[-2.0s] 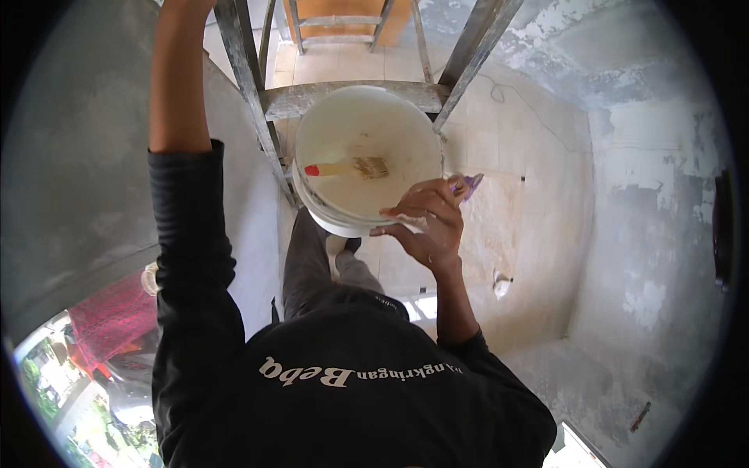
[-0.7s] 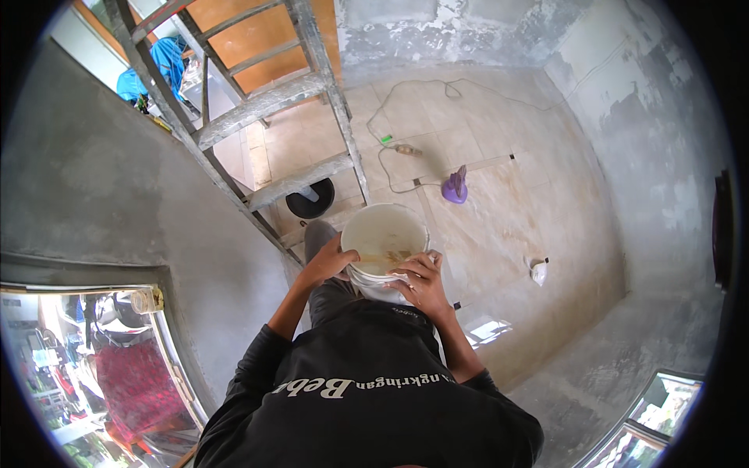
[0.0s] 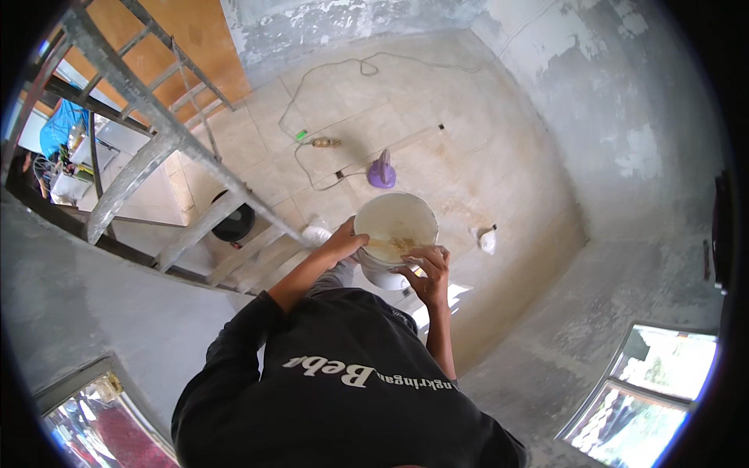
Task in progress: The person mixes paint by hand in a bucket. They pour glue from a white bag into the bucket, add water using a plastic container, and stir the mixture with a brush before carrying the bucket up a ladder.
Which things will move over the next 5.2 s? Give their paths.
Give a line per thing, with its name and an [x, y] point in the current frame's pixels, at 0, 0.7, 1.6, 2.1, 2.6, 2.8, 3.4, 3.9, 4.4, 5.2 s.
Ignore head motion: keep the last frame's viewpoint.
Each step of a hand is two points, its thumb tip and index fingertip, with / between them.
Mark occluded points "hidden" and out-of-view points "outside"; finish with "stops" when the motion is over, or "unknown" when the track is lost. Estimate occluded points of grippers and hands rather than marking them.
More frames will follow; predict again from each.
white plastic bucket: [396, 232] [439, 183] [380, 228] [409, 231] [415, 232] [415, 234] [412, 238] [390, 241] [362, 217] [354, 222]
paintbrush with red-tipped handle: [392, 245] [432, 182] [379, 233] [411, 236] [416, 237] [416, 238] [413, 243] [389, 248] [357, 224] [348, 224]
left hand: [368, 243]/[365, 222] [411, 187]/[405, 169] [385, 254]/[365, 254] [427, 251]/[411, 258] [431, 252]/[417, 263] [431, 252]/[417, 261] [430, 253]/[416, 263] [411, 251]/[398, 261] [377, 227]/[366, 238] [359, 234]/[351, 239]
right hand: [397, 271]/[408, 260] [447, 219]/[455, 207] [418, 220]/[405, 212] [438, 208]/[422, 206] [447, 207]/[430, 205] [444, 210]/[428, 207] [438, 213]/[424, 213] [412, 215]/[398, 217] [379, 203]/[371, 204] [375, 213]/[367, 211]

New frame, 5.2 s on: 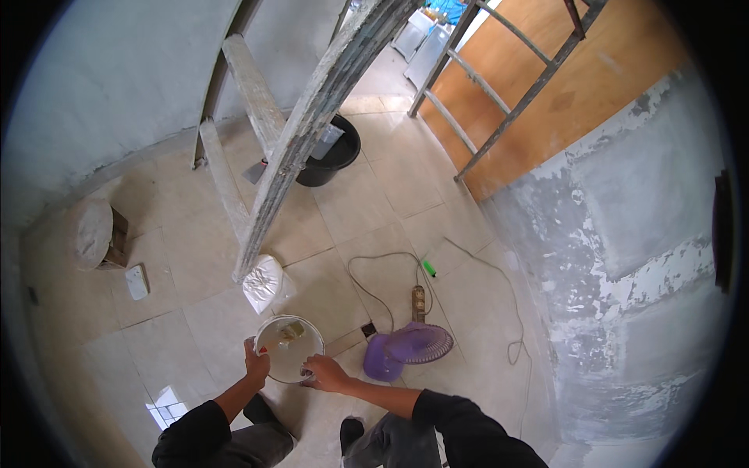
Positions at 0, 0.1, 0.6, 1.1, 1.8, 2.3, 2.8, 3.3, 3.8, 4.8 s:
white plastic bucket: [289, 347] [289, 344] [273, 333] [274, 344] [273, 347] [261, 351] [263, 355] [264, 349] [261, 336] [264, 317]
paintbrush with red-tipped handle: [286, 337] [285, 334] [265, 333] [269, 341] [267, 344] [257, 348] [261, 350] [261, 348] [257, 337] [275, 326]
white plastic bag of glue: [263, 283] [263, 283] [263, 283] [263, 283] [262, 280] [262, 277] [262, 282] [277, 295] [309, 333] [294, 393]
left hand: [266, 355]/[258, 339] [264, 347]/[255, 338] [252, 349]/[238, 347] [252, 359]/[243, 364] [253, 358]/[248, 368] [246, 367]/[246, 379] [246, 369]/[242, 381] [244, 357]/[233, 365] [238, 344]/[235, 355] [296, 386]/[298, 374]
right hand: [304, 386]/[308, 372] [303, 380]/[302, 365] [267, 328]/[266, 322] [281, 292]/[283, 286] [263, 280]/[267, 285] [262, 273]/[265, 278] [259, 266]/[263, 265] [276, 266]/[280, 264] [313, 295]/[313, 295] [264, 363]/[264, 360]

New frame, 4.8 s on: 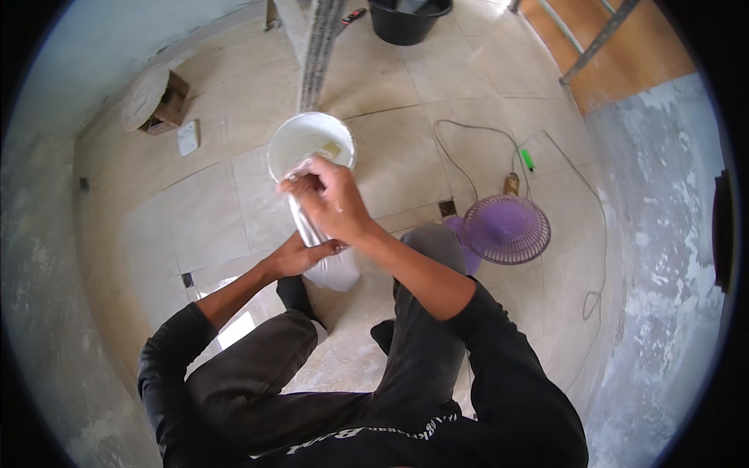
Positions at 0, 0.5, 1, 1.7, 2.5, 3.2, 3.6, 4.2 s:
white plastic bag of glue: [322, 243] [276, 255] [262, 254] [254, 248] [257, 238] [256, 238] [256, 237] [257, 225]
left hand: [334, 247]/[342, 234] [283, 222]/[288, 226] [274, 220]/[277, 235] [272, 217]/[269, 231] [278, 208]/[276, 220] [277, 210]/[271, 220] [286, 210]/[267, 219] [279, 199]/[264, 208]
right hand: [287, 184]/[291, 184] [294, 158]/[266, 182] [275, 184]/[264, 196] [278, 180]/[264, 192] [283, 173]/[260, 192] [285, 177]/[264, 190] [291, 176]/[266, 190] [293, 172]/[265, 178]

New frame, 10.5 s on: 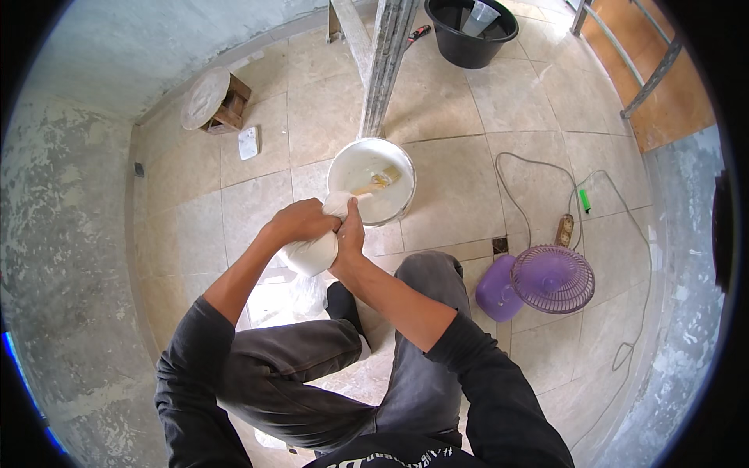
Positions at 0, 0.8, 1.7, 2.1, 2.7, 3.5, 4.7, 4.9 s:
right hand: [353, 201]/[331, 200] [350, 201]/[326, 198] [352, 195]/[336, 193] [350, 195]/[336, 193] [353, 196]/[339, 193] [358, 197]/[342, 192] [365, 192]/[345, 190] [367, 189]/[343, 190]

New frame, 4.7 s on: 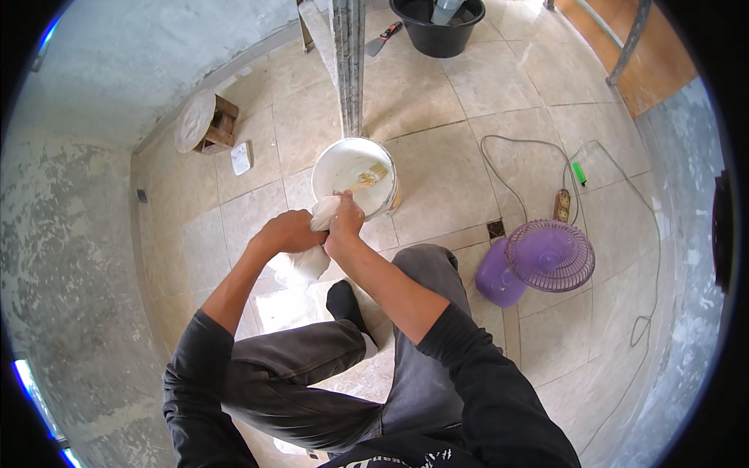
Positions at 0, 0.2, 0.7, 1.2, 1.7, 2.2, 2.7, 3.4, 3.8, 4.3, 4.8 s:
left hand: [324, 238]/[308, 235] [324, 236]/[308, 234] [320, 233]/[306, 231] [319, 234]/[305, 233] [318, 235]/[308, 235] [320, 238]/[310, 241] [317, 243]/[308, 243] [318, 250]/[305, 248] [315, 248]/[302, 247] [319, 248]/[302, 249] [314, 255]/[302, 251]
right hand: [350, 191]/[332, 192] [352, 189]/[330, 192] [344, 184]/[326, 192] [341, 185]/[324, 193] [342, 186]/[322, 192] [345, 185]/[323, 190] [342, 185]/[322, 189] [337, 188]/[320, 193] [335, 187]/[317, 192] [335, 202]/[317, 207] [334, 210]/[313, 213]

